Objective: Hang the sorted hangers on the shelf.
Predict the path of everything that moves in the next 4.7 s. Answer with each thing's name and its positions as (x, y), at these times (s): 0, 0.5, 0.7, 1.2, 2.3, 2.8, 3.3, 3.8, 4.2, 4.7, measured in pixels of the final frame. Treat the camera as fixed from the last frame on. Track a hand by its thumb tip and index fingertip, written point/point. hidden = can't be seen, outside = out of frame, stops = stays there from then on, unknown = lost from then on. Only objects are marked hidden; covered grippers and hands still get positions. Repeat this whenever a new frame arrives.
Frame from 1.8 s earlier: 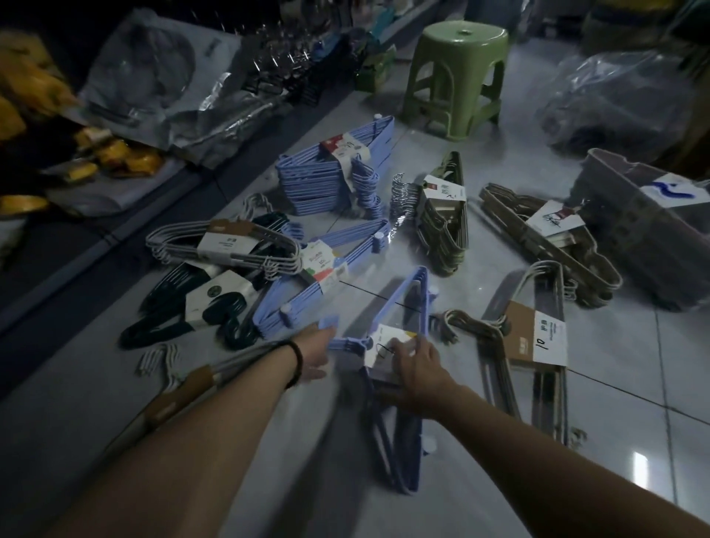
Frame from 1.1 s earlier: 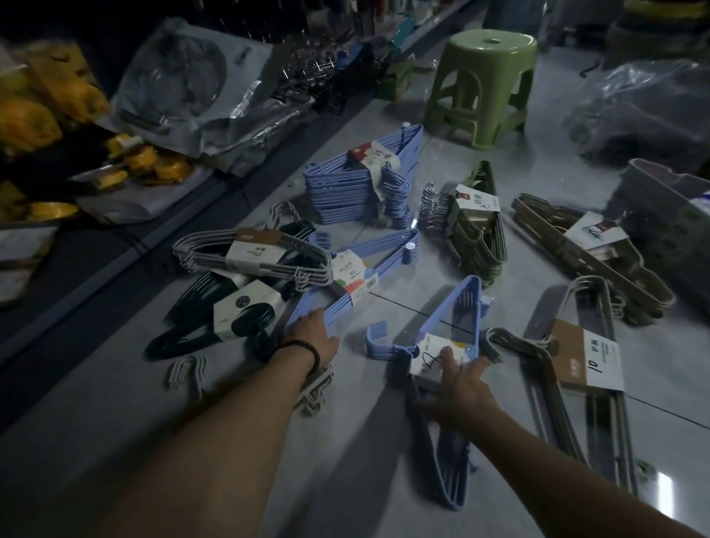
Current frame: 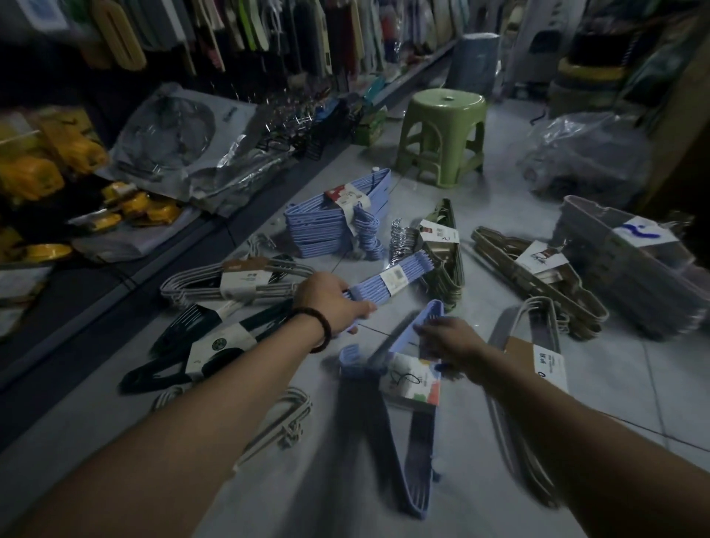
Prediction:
blue plastic hanger bundle: (366, 292) (460, 317) (445, 342) (411, 382) (393, 368) stops
grey hanger bundle with brown label: (250, 433) (250, 433) (250, 433) (250, 433) (250, 433) (167, 464) (163, 440) (384, 298) (580, 298) (551, 353)
left hand: (377, 310)/(361, 304) (468, 364)/(465, 348) (369, 305)/(345, 306) (344, 353)/(352, 349) (261, 386)/(267, 383) (162, 466)/(158, 468) (153, 432)/(167, 431) (337, 316)/(343, 310) (483, 291)/(489, 312) (459, 354)/(459, 341)
right hand: (411, 327)/(417, 338) (468, 321)/(466, 315) (459, 354)/(451, 338) (420, 391)/(429, 379) (358, 369)/(366, 342) (267, 442)/(284, 427) (270, 404)/(300, 390) (387, 302)/(399, 308) (597, 290)/(580, 307) (564, 357)/(560, 360)

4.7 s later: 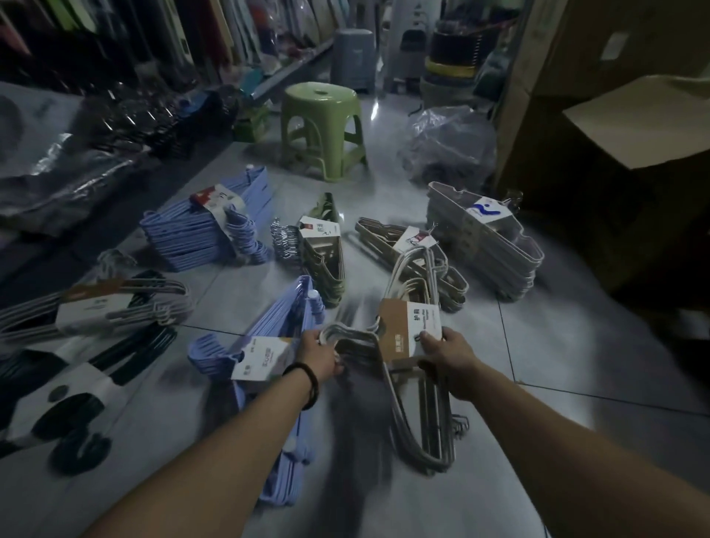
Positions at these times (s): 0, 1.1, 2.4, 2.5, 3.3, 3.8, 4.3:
grey hanger bundle with brown label: (94, 308) (94, 308) (111, 306) (141, 287) (295, 284) (344, 342) (419, 292)
left hand: (333, 350)/(333, 337) (168, 354)/(177, 353) (133, 304)/(132, 296) (146, 298)/(140, 282) (171, 156)/(196, 191) (276, 317)/(275, 315) (361, 329)/(367, 340)
right hand: (423, 335)/(422, 338) (223, 362)/(239, 338) (199, 351)/(224, 302) (208, 339)/(229, 303) (334, 293)/(313, 335) (362, 315)/(387, 325) (441, 313)/(417, 342)

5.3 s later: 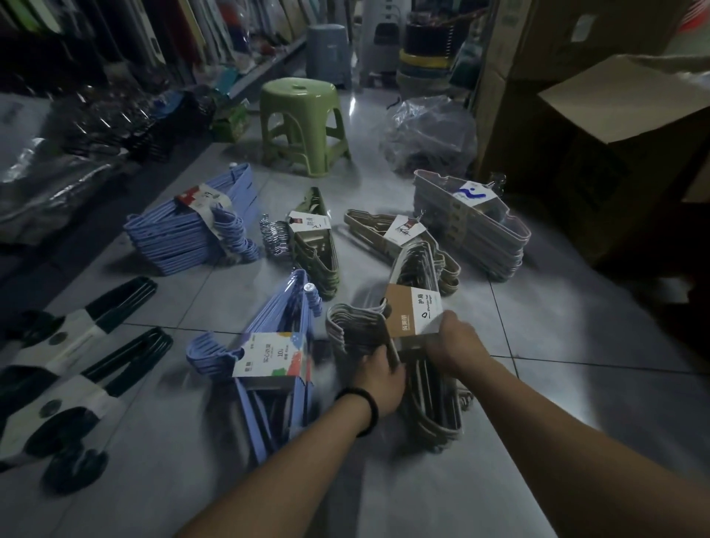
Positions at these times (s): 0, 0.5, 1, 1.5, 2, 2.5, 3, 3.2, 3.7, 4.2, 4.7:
grey hanger bundle with brown label: (414, 318) (213, 330) stops
dark green hanger bundle: (55, 413) (55, 413) (36, 411) (59, 405) (69, 399) (38, 423) outside stops
dark green hanger bundle: (61, 342) (61, 342) (61, 342) (61, 342) (60, 362) (50, 404) (12, 397) (77, 396) (94, 404) (111, 420) (122, 414)
left hand: (403, 364)/(401, 359) (71, 413)/(71, 418) (21, 442)/(31, 403) (78, 432)/(80, 413) (28, 423)/(10, 449) (30, 465)/(7, 471) (2, 406)/outside (62, 427)/(13, 438) (52, 439)/(42, 471) (60, 445)/(60, 451) (75, 415)/(75, 425)
right hand: (417, 342)/(437, 325) (170, 382)/(181, 380) (6, 401)/(21, 396) (93, 441)/(116, 388) (115, 410)/(141, 379) (108, 443)/(130, 406) (48, 312)/(89, 334) (34, 301)/(71, 332) (118, 363)/(137, 376) (154, 395)/(159, 383) (162, 393)/(162, 383)

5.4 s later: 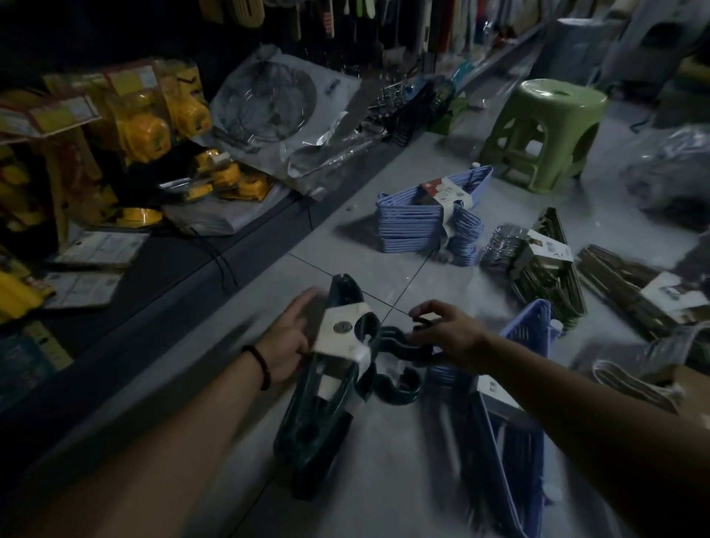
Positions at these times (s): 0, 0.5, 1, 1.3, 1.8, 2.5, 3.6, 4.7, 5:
dark green hanger bundle: (338, 405) (332, 408) (328, 410) (324, 386) hidden hidden hidden hidden outside
dark green hanger bundle: (344, 335) (346, 375) (339, 382) (330, 373) (365, 238) hidden hidden outside outside
left hand: (316, 338)/(325, 295) (326, 407)/(331, 366) (335, 393)/(346, 397) (335, 378)/(340, 382) (364, 284)/(326, 276) unknown
right hand: (412, 342)/(412, 323) (399, 380)/(401, 362) (352, 395)/(361, 395) (343, 375)/(361, 357) (346, 69)/(388, 133) unknown

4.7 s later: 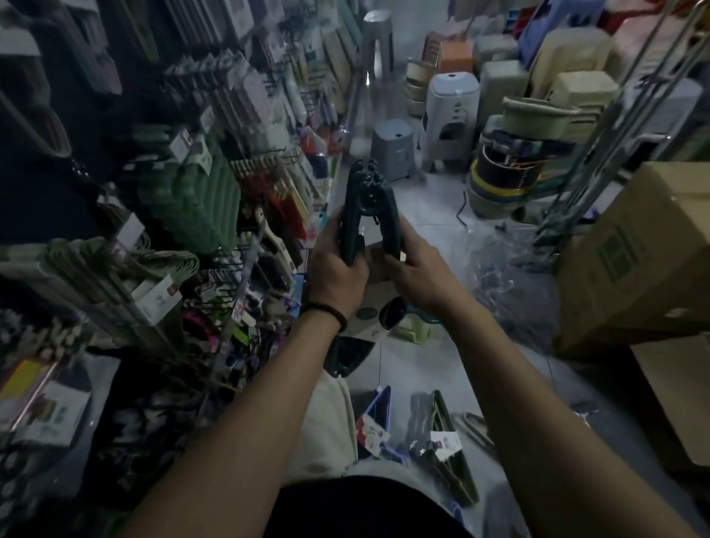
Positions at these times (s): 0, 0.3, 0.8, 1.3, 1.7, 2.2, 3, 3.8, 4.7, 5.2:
dark green hanger bundle: (363, 305) (362, 257) (331, 174) (331, 139) (339, 108) (334, 44) outside outside outside outside
dark green hanger bundle: (372, 302) (369, 251) (333, 163) (332, 128) (342, 95) (345, 24) outside outside outside outside
left hand: (356, 238)/(350, 204) (362, 198)/(360, 174) (325, 138)/(325, 114) (324, 94)/(318, 74) (328, 62)/(324, 45) outside outside outside outside outside
right hand: (376, 251)/(384, 204) (378, 210)/(385, 169) (333, 131)/(342, 104) (333, 91)/(336, 70) (340, 63)/(338, 46) outside outside outside outside outside

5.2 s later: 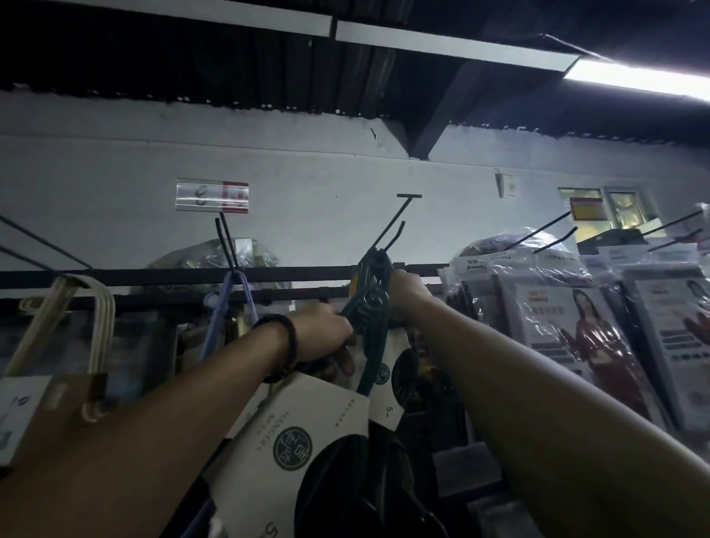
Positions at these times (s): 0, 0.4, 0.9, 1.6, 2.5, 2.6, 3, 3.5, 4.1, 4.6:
dark green hanger bundle: (297, 449) (319, 446) (409, 404) (409, 361) (390, 379) (386, 380) (399, 381) (399, 381) hidden hidden
left hand: (347, 337)/(350, 341) (339, 322)/(345, 332) (376, 281)/(385, 281) (421, 361)/(392, 274) (390, 374)/(376, 304) (387, 377)/(375, 309) (382, 382)/(369, 335) unknown
right hand: (386, 303)/(391, 302) (387, 289)/(399, 294) (397, 286)/(405, 295) (426, 255)/(430, 248) (394, 300)/(397, 302) (392, 312)/(399, 310) (414, 318)/(412, 313) unknown

